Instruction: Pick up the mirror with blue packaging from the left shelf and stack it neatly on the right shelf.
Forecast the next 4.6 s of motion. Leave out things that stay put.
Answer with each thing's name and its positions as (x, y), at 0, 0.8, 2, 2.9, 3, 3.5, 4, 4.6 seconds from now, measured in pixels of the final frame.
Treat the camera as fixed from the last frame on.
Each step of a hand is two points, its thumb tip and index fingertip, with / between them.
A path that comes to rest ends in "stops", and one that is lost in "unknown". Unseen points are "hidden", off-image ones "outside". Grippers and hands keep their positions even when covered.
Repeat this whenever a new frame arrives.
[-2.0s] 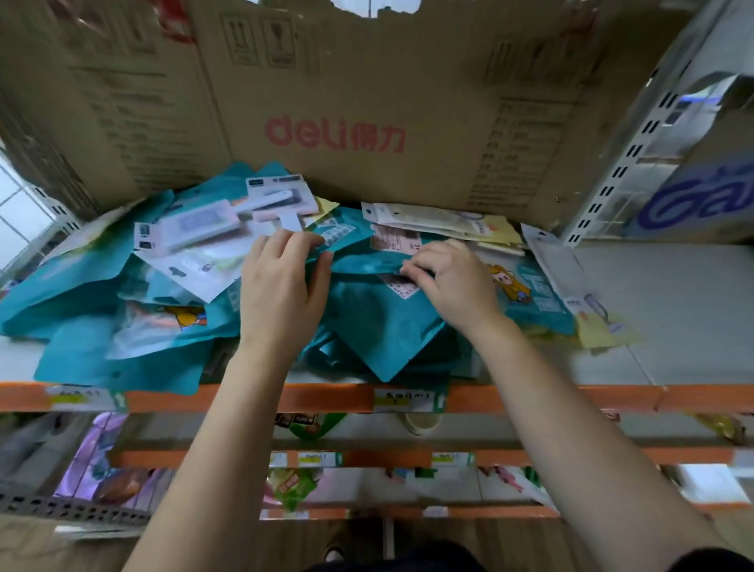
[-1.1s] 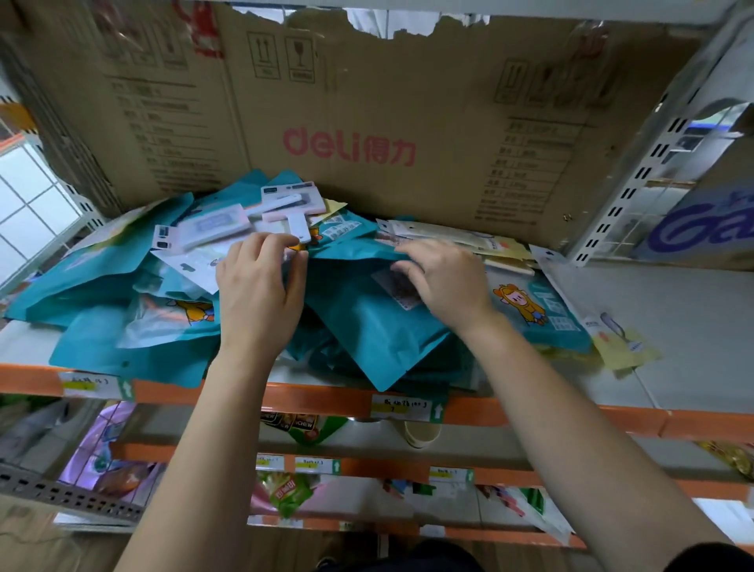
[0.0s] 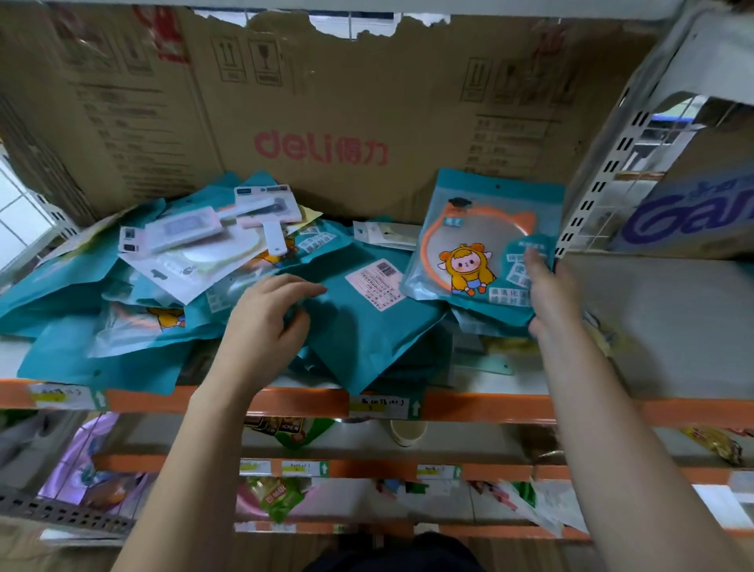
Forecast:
teal packet with orange mirror: (483, 248) (491, 250) (478, 262) (548, 291) (592, 300) outside outside outside
teal packet with orange mirror: (368, 313) (375, 271) (366, 250) (432, 255) (463, 262) (679, 317) outside outside
left hand: (300, 307)/(322, 288) (336, 247)/(346, 255) (310, 243)/(293, 251) (389, 261)/(385, 259) (415, 267)/(416, 264) (611, 319)/(631, 316) outside outside
right hand: (527, 246)/(521, 253) (536, 253)/(527, 258) (518, 260)/(509, 264) (608, 307)/(589, 309) (653, 319)/(631, 321) outside outside outside

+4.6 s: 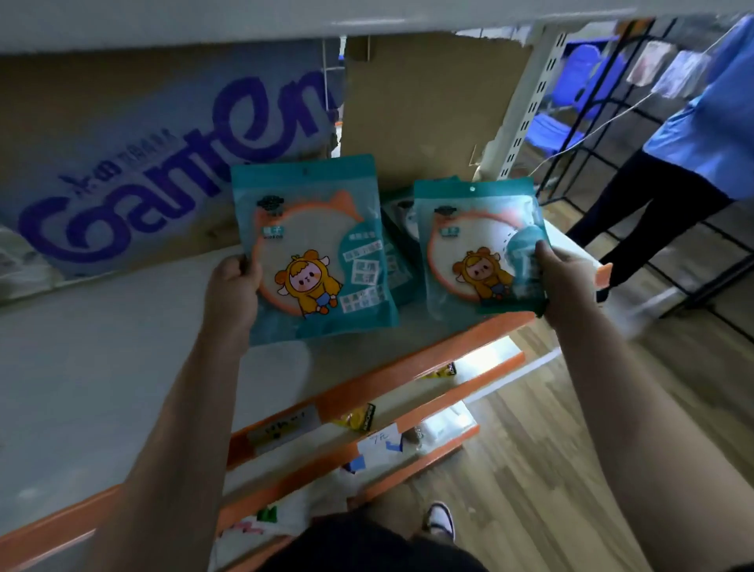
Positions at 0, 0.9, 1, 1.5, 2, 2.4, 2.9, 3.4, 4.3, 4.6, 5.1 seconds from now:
teal packet with orange mirror: (481, 251) (448, 220) (445, 220) (451, 221) (458, 221) (458, 221) (458, 221) hidden hidden hidden hidden
teal packet with orange mirror: (315, 249) (343, 263) (343, 264) (336, 251) (342, 254) (339, 256) (333, 248) stops
left hand: (260, 251)/(269, 262) (300, 284)/(314, 283) (300, 283)/(313, 284) (293, 261)/(301, 261) (315, 259)/(301, 268) (303, 258)/(274, 264) (223, 325)/(202, 318) outside outside outside outside
right hand: (537, 241)/(531, 249) (480, 214)/(480, 206) (477, 212)/(482, 203) (486, 232)/(490, 230) (469, 274)/(474, 268) (466, 270)/(469, 265) (359, 275)/(350, 266) (48, 439)/(36, 419) outside outside outside

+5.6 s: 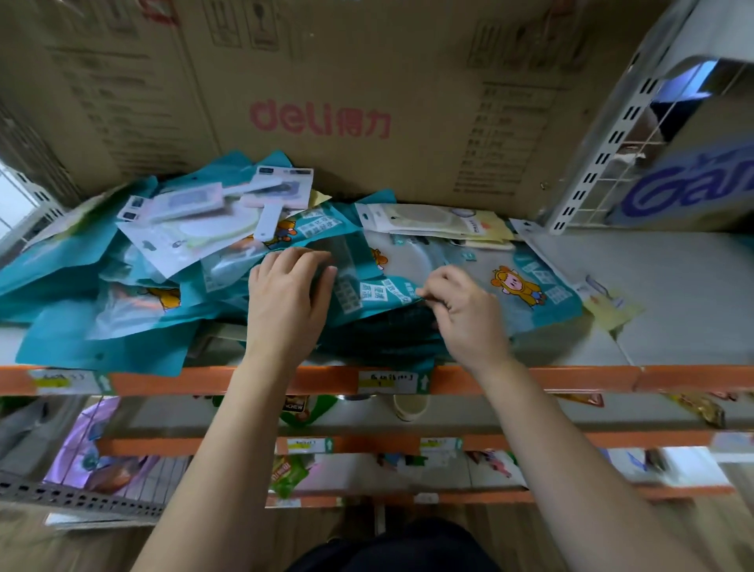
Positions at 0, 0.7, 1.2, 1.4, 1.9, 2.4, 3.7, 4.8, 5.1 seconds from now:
teal packet with white mirror: (383, 274) (377, 282) (419, 287) (445, 292) (533, 301) (569, 318) (516, 307) outside outside
teal packet with white mirror: (512, 283) (512, 283) (512, 283) (512, 283) (512, 283) (491, 282) (414, 289) (753, 309) outside
left hand: (328, 268)/(323, 259) (318, 263)/(317, 260) (333, 268)/(331, 259) (348, 273)/(344, 263) (419, 278)/(412, 263) (488, 280)/(469, 280) (388, 267)/(383, 275) (714, 294)/(714, 305) outside
right hand: (429, 297)/(424, 298) (423, 302)/(408, 291) (469, 269)/(475, 251) (495, 266)/(539, 248) (592, 283)/(589, 283) (627, 306)/(622, 308) (576, 299)/(567, 299) outside outside

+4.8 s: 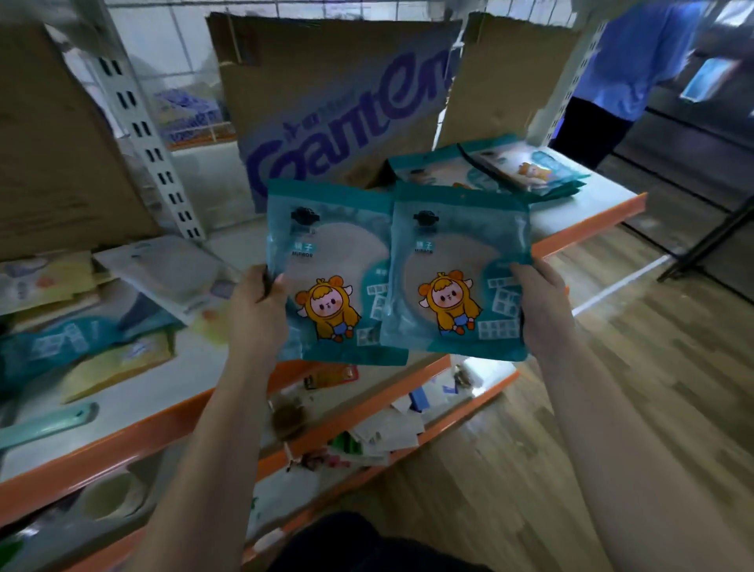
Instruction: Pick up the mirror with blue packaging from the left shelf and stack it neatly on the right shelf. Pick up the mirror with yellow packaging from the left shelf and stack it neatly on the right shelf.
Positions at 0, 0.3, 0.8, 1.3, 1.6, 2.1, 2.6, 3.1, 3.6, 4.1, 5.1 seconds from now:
teal packet with white mirror: (457, 271) (500, 225) (539, 184) (527, 163) (515, 166) (522, 165) (530, 163) (530, 163) (530, 163) hidden hidden
teal packet with white mirror: (332, 271) (400, 218) (447, 183) (480, 186) (488, 186) (481, 182) (461, 186) (456, 188) stops
left hand: (280, 274)/(283, 285) (356, 220)/(360, 225) (405, 183)/(414, 185) (437, 200)/(451, 202) (448, 201)/(465, 201) (448, 191)/(461, 194) (443, 179)/(432, 191) (440, 181)/(419, 189) (431, 225)/(414, 227) (283, 359)/(257, 360) outside
right hand: (510, 264)/(507, 257) (545, 224)/(540, 223) (585, 174)/(575, 180) (559, 140)/(554, 144) (544, 152)/(542, 148) (556, 151)/(555, 147) (549, 214)/(545, 211) (549, 212)/(546, 211) (513, 201)/(504, 201) (378, 295)/(372, 292) (28, 294)/(23, 293)

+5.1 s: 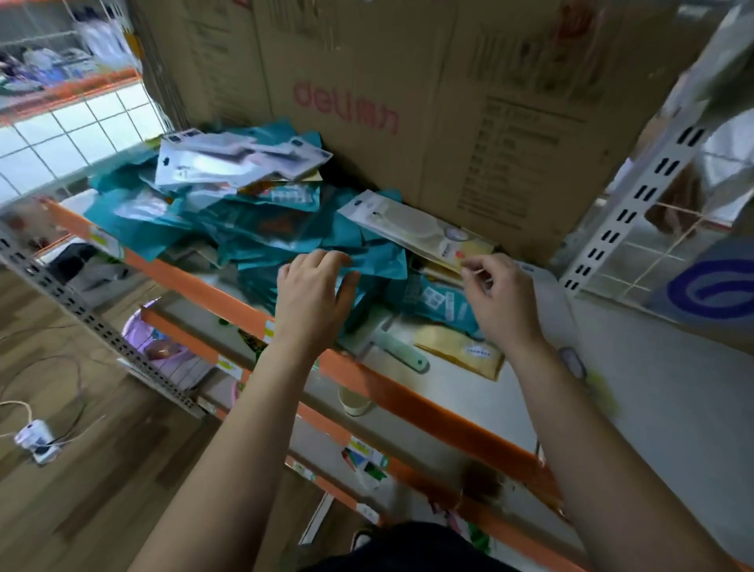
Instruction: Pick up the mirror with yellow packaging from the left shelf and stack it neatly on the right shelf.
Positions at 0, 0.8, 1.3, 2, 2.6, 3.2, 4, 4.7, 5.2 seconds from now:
yellow packet with green hand mirror: (415, 230) (407, 236) (399, 249) (465, 282) (481, 308) (495, 326) outside outside outside
yellow packet with yellow hand mirror: (406, 244) (406, 244) (406, 244) (406, 244) (434, 258) (427, 271) (595, 416) (629, 394) (652, 426)
left hand: (354, 271)/(346, 262) (333, 222)/(335, 216) (332, 226)/(333, 219) (365, 220)/(343, 232) (404, 217)/(387, 199) (397, 212)/(387, 192) (612, 365)/(620, 365) (654, 346)/(659, 347) (669, 385)/(672, 386)
right hand: (467, 269)/(462, 264) (414, 241)/(433, 243) (392, 239)/(432, 240) (487, 259)/(491, 258) (507, 286)/(515, 284) (530, 317)/(533, 315) outside outside outside

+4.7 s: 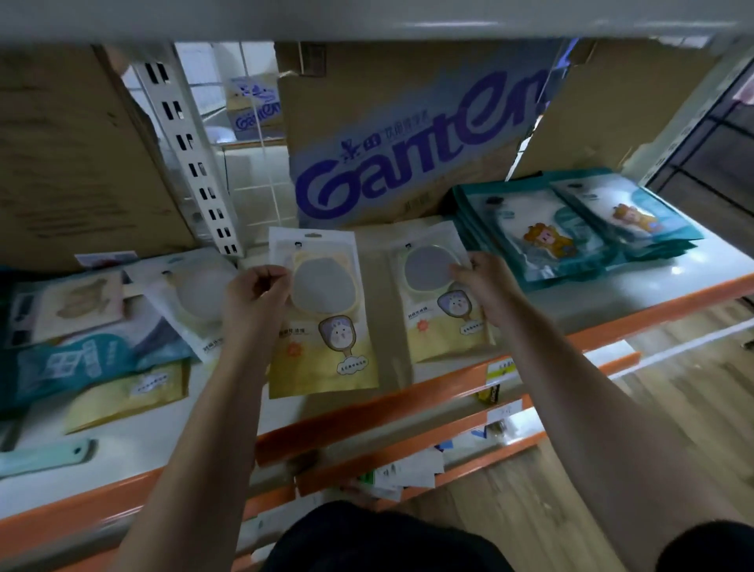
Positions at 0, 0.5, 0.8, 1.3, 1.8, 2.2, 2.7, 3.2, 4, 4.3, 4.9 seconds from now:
yellow packet with green hand mirror: (438, 291) (428, 278) (426, 280) (459, 284) hidden hidden hidden hidden hidden hidden hidden
yellow packet with yellow hand mirror: (322, 311) (377, 317) (388, 315) (427, 273) (428, 277) (427, 278) (419, 277) stops
yellow packet with yellow hand mirror: (188, 301) (188, 301) (188, 301) (188, 301) (188, 301) (188, 301) (188, 301) (188, 301) (224, 323) (231, 324) (247, 336)
packaged square bear-print hand mirror: (78, 305) (78, 305) (78, 305) (78, 305) (78, 305) (78, 305) (78, 305) (78, 305) (78, 305) (78, 305) (108, 305)
left hand: (287, 272)/(290, 271) (316, 295)/(317, 294) (321, 293)/(323, 289) (381, 251)/(380, 246) (405, 258)/(384, 249) (404, 255)/(382, 247) (290, 314)/(278, 304) (40, 391)/(32, 380) (18, 368)/(17, 349) (42, 324)/(38, 294) (111, 320)/(59, 293)
right hand: (447, 269)/(447, 271) (426, 262)/(442, 258) (429, 259)/(449, 249) (482, 311)/(473, 307) (487, 309)/(485, 312) (493, 304)/(492, 309) (398, 299)/(392, 297) (217, 315)/(219, 304) (218, 299)/(239, 284) (243, 286)/(246, 283) (264, 296)/(271, 290)

